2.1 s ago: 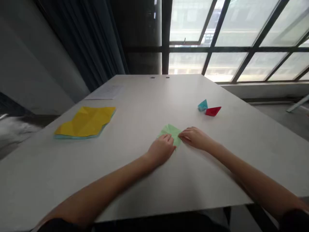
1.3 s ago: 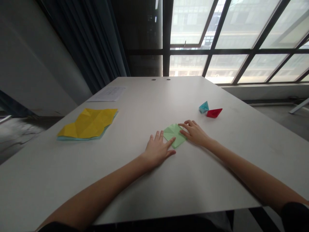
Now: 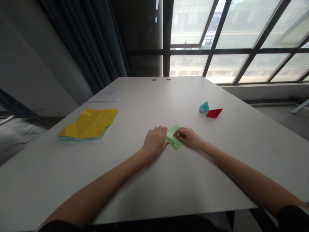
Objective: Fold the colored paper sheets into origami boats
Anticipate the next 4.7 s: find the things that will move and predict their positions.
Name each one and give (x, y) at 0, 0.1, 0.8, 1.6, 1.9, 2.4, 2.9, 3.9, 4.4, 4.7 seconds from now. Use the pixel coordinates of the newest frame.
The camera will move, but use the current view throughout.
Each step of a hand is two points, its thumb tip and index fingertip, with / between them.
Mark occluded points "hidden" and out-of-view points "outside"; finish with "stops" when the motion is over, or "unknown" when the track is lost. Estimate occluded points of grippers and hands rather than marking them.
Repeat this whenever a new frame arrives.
light green origami paper: (174, 137) (175, 137) (175, 137) (176, 137) (174, 135) (173, 134) (173, 121) (174, 138) stops
left hand: (169, 141)/(168, 132) (168, 140)/(170, 131) (168, 143)/(171, 145) (170, 145)/(168, 145) (174, 151)/(168, 139) (170, 145)/(169, 147) (164, 125)/(165, 125) (165, 136)/(166, 137) (166, 143)/(164, 144) (170, 142)/(165, 130)
right hand: (179, 137)/(174, 137) (179, 137)/(174, 138) (175, 138)/(176, 139) (182, 144)/(181, 132) (183, 137)/(181, 134) (181, 133)/(181, 129) (182, 130)/(181, 122) (185, 135)/(182, 134) (183, 139)/(183, 140) (180, 142)/(176, 136)

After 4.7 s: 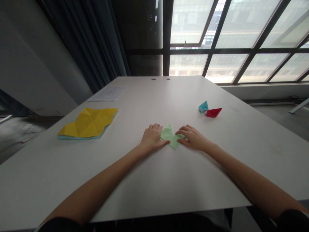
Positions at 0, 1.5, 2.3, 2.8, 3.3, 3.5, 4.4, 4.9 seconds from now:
light green origami paper: (172, 137) (173, 142) (176, 140) (171, 128) (172, 135) (173, 136) (171, 135) (171, 134)
left hand: (169, 142)/(164, 130) (174, 143)/(168, 141) (174, 147)/(172, 136) (174, 133)/(171, 131) (176, 132)/(169, 134) (175, 134)/(169, 135) (174, 139)/(170, 125) (173, 139)/(170, 126)
right hand: (178, 141)/(175, 135) (178, 140)/(173, 140) (181, 140)/(180, 137) (179, 136)/(178, 135) (174, 141)/(173, 137) (174, 140)/(174, 136) (177, 138)/(172, 131) (178, 135)/(171, 128)

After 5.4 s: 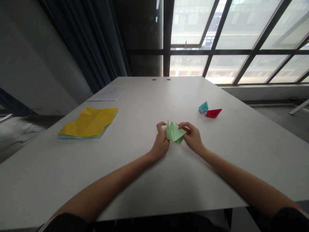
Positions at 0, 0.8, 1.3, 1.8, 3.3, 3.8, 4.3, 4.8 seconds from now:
light green origami paper: (175, 133) (175, 138) (176, 135) (177, 131) (173, 138) (173, 139) (174, 141) (176, 143)
left hand: (170, 136)/(168, 123) (167, 137)/(176, 136) (173, 138)/(176, 135) (172, 135)/(174, 134) (168, 136)/(170, 132) (169, 135)/(170, 135) (173, 134)/(171, 137) (175, 138)/(174, 134)
right hand: (180, 132)/(180, 129) (180, 130)/(179, 125) (183, 127)/(180, 125) (183, 125)/(182, 125) (178, 136)/(175, 133) (180, 137)/(179, 136) (178, 137)/(177, 137) (178, 133)/(177, 136)

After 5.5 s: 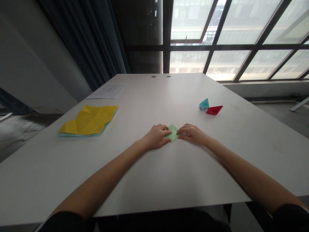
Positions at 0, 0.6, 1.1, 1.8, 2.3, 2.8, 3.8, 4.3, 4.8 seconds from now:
light green origami paper: (173, 133) (174, 133) (174, 134) (174, 134) (174, 132) (177, 127) (174, 137) stops
left hand: (171, 141)/(173, 134) (168, 132)/(170, 131) (169, 133)/(173, 133) (165, 136)/(167, 139) (167, 135)/(166, 136) (172, 129)/(172, 128) (169, 138)/(170, 138) (177, 143)/(174, 140) (176, 142)/(174, 141)
right hand: (179, 138)/(176, 136) (181, 132)/(178, 131) (179, 130)/(176, 130) (182, 131)/(179, 130) (181, 133)/(178, 130) (181, 128)/(179, 125) (184, 136)/(179, 137) stops

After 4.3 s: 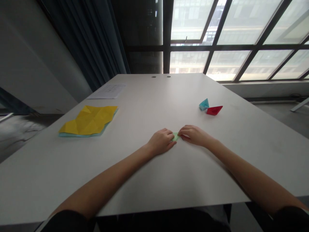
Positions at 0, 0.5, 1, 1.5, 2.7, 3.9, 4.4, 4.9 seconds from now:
light green origami paper: (175, 136) (175, 136) (172, 135) (174, 128) (176, 130) (175, 130) (175, 129) (170, 132)
left hand: (177, 143)/(173, 140) (176, 142)/(174, 141) (174, 143)/(172, 145) (176, 134)/(174, 134) (171, 133)/(175, 127) (174, 130)/(169, 124) (168, 127)/(172, 122) (173, 132)/(172, 130)
right hand: (182, 136)/(178, 138) (182, 135)/(180, 137) (180, 135)/(177, 133) (179, 130)/(179, 129) (179, 130)/(178, 125) (180, 127)/(179, 123) (181, 125)/(179, 123) (179, 129)/(176, 126)

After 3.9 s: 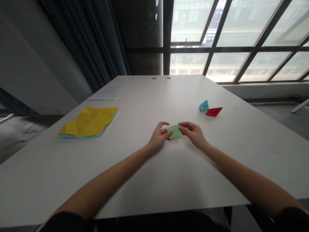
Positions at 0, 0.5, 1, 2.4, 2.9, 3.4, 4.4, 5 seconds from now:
light green origami paper: (174, 131) (175, 130) (170, 134) (168, 134) (175, 136) stops
left hand: (174, 132)/(169, 126) (168, 128)/(172, 123) (172, 134)/(172, 131) (168, 133)/(169, 131) (171, 139)/(178, 129) (175, 134)/(175, 134) (170, 133)/(169, 132) (170, 134)/(170, 135)
right hand: (180, 128)/(178, 125) (181, 127)/(179, 124) (179, 130)/(176, 127) (177, 130)/(175, 131) (178, 130)/(178, 131) (177, 132)/(176, 131) (179, 134)/(179, 134) (180, 135)/(173, 130)

